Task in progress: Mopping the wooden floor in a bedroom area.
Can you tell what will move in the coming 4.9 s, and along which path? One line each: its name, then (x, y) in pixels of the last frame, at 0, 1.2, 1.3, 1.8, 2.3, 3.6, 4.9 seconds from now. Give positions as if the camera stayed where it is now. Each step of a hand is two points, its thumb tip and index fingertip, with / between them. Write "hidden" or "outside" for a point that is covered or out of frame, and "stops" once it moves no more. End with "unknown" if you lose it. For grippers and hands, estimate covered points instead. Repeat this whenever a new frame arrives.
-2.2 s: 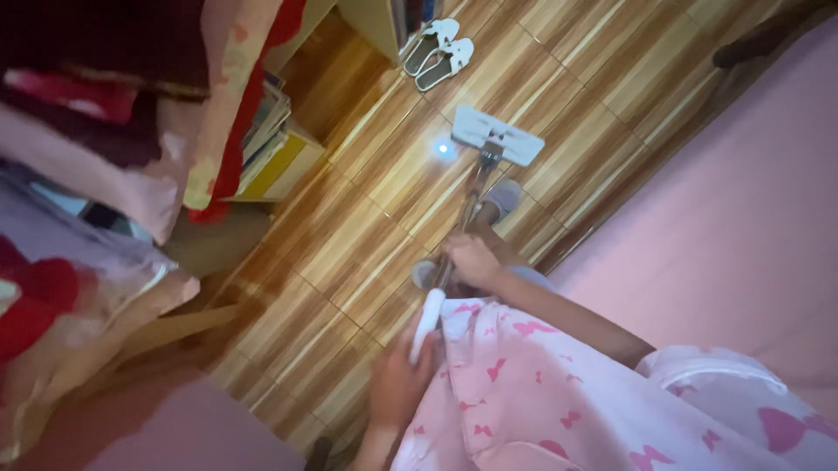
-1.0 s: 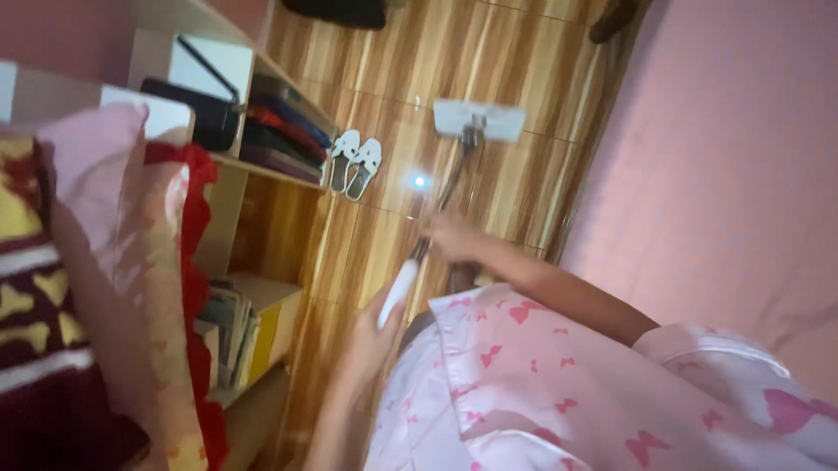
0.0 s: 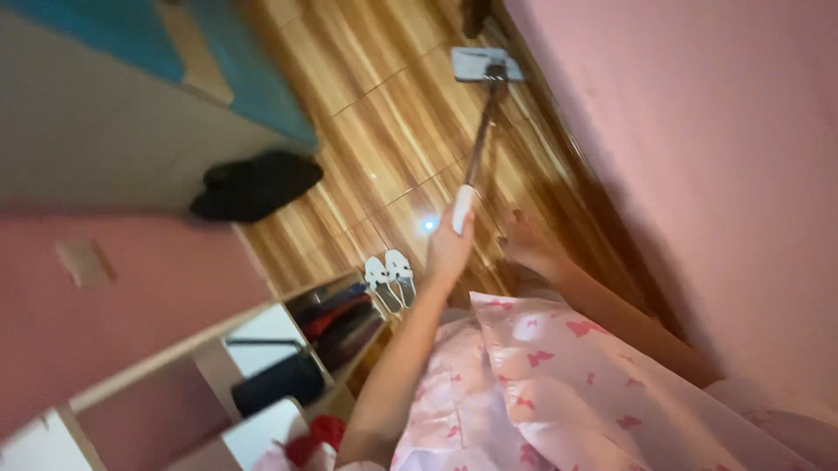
flat mop with white head and metal pole: (482, 133) (547, 247) (549, 250) (505, 280) (611, 326) (671, 446) outside
left hand: (471, 212)/(455, 197) (463, 302)/(480, 272) (461, 309)/(477, 276) (369, 315)/(384, 287) (526, 341)/(536, 316) (612, 466)/(626, 441) outside
right hand: (495, 239)/(498, 212) (502, 265)/(516, 253) (503, 280)/(515, 256) (421, 283)/(426, 279) (528, 305)/(543, 303) (587, 407)/(601, 399) outside

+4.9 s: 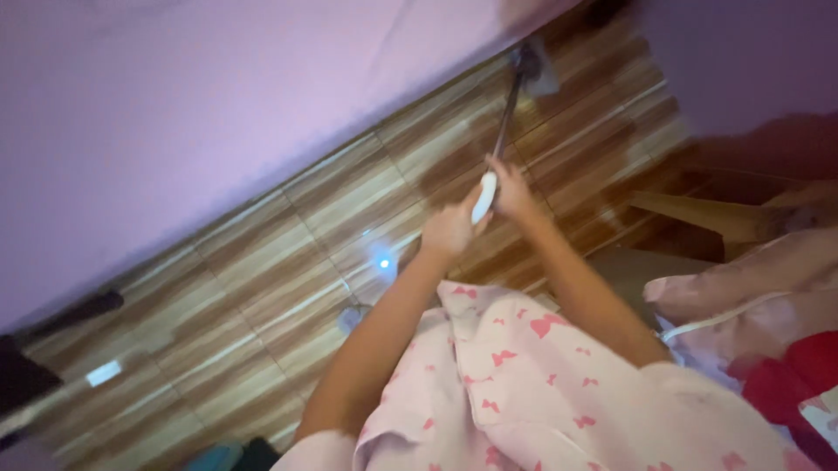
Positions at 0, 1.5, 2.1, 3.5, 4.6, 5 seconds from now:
flat mop with white head and metal pole: (507, 120) (283, 293) (380, 276) (268, 372) (195, 450) (132, 404)
left hand: (491, 216)/(481, 183) (338, 420)/(316, 405) (307, 438)/(310, 392) outside outside outside/(178, 462)
right hand: (484, 185)/(487, 155) (339, 344)/(315, 348) (362, 337)/(366, 328) (332, 408)/(321, 403) outside/(261, 469) (223, 391)/(205, 390)

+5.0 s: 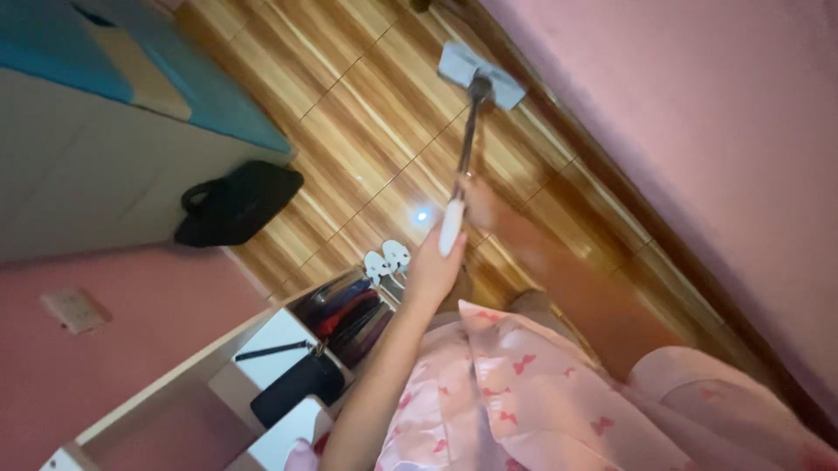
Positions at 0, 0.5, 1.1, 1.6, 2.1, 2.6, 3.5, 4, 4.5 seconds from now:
flat mop with white head and metal pole: (469, 141) (485, 234) (529, 245) (521, 140) (505, 228) (484, 227) (565, 237) (525, 173) (596, 292)
left hand: (463, 234)/(449, 222) (485, 356)/(469, 337) (558, 366)/(533, 334) (537, 213)/(514, 190) (561, 366)/(519, 336) (573, 337)/(550, 331) (694, 349)/(665, 359) (625, 217)/(585, 216) (728, 382)/(680, 377)
right hand: (455, 204)/(453, 186) (467, 289)/(463, 279) (515, 309)/(504, 276) (532, 248)/(533, 225) (507, 277)/(490, 260) (521, 265)/(489, 257) (608, 284)/(583, 292) (574, 208)/(537, 199) (632, 324)/(612, 329)

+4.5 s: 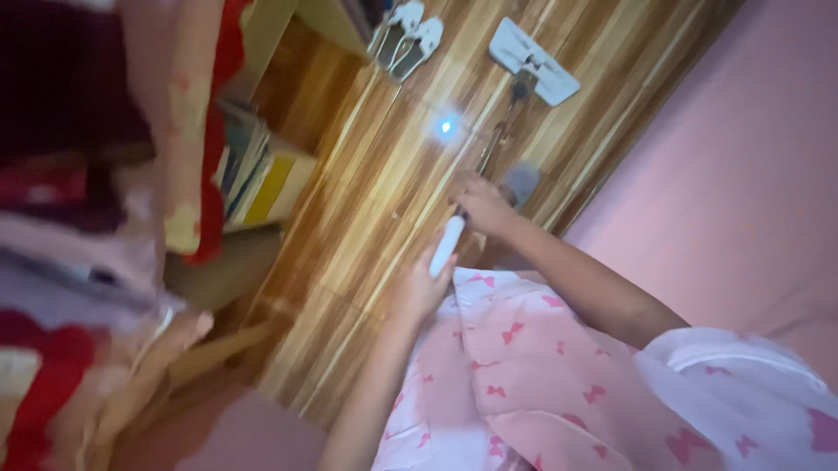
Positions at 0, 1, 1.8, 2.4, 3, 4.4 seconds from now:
flat mop with white head and metal pole: (495, 141) (445, 191) (329, 307) (331, 254) (364, 271) (422, 229)
left hand: (455, 260)/(440, 230) (426, 287)/(411, 261) (330, 448)/(322, 432) (354, 375)/(339, 353) (321, 399)/(316, 377) (388, 346)/(377, 316)
right hand: (460, 214)/(450, 198) (443, 226)/(444, 206) (343, 378)/(344, 352) (359, 302)/(352, 292) (359, 308)/(357, 299) (433, 241)/(426, 237)

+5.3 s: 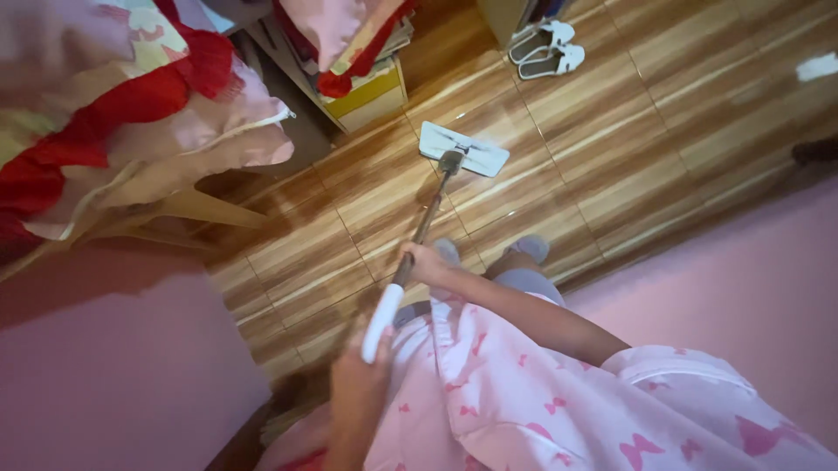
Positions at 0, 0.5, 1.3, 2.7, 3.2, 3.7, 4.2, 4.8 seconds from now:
flat mop with white head and metal pole: (427, 220) (486, 144) (550, 159) (553, 68) (533, 64) (520, 122) (501, 50) (494, 240)
left hand: (387, 332)/(376, 329) (495, 234)/(474, 240) (613, 259)/(570, 249) (589, 189)/(585, 153) (569, 160)/(554, 133) (580, 205)/(545, 187) (528, 124)/(500, 114) (562, 369)/(528, 359)
right hand: (399, 267)/(402, 258) (477, 211)/(468, 175) (550, 229)/(542, 221) (558, 171)/(544, 133) (548, 156)/(528, 122) (533, 204)/(510, 177) (560, 166)/(544, 129) (501, 325)/(495, 305)

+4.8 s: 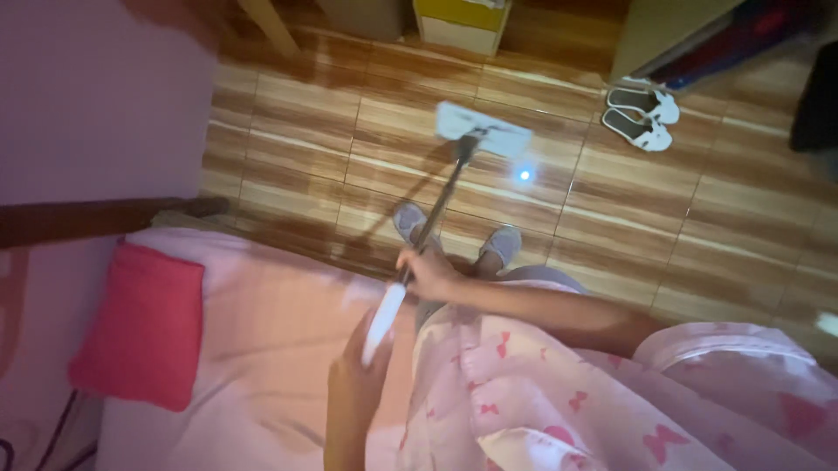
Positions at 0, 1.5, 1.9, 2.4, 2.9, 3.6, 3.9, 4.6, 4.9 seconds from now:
flat mop with white head and metal pole: (439, 209) (548, 205) (500, 224) (502, 209) (565, 215) (430, 181) (438, 169) (466, 181) (508, 210)
left hand: (388, 338)/(372, 311) (471, 312)/(479, 262) (398, 337)/(398, 293) (385, 261)/(379, 230) (470, 282)/(468, 258) (324, 248)/(331, 215) (355, 238)/(364, 206) (353, 252)/(372, 218) (387, 245)/(406, 218)
right hand: (393, 283)/(403, 265) (497, 251)/(492, 244) (423, 278)/(424, 270) (417, 234)/(424, 227) (488, 248)/(491, 243) (398, 209)/(407, 199) (413, 208)/(427, 181) (402, 222)/(408, 200) (432, 224)/(435, 217)

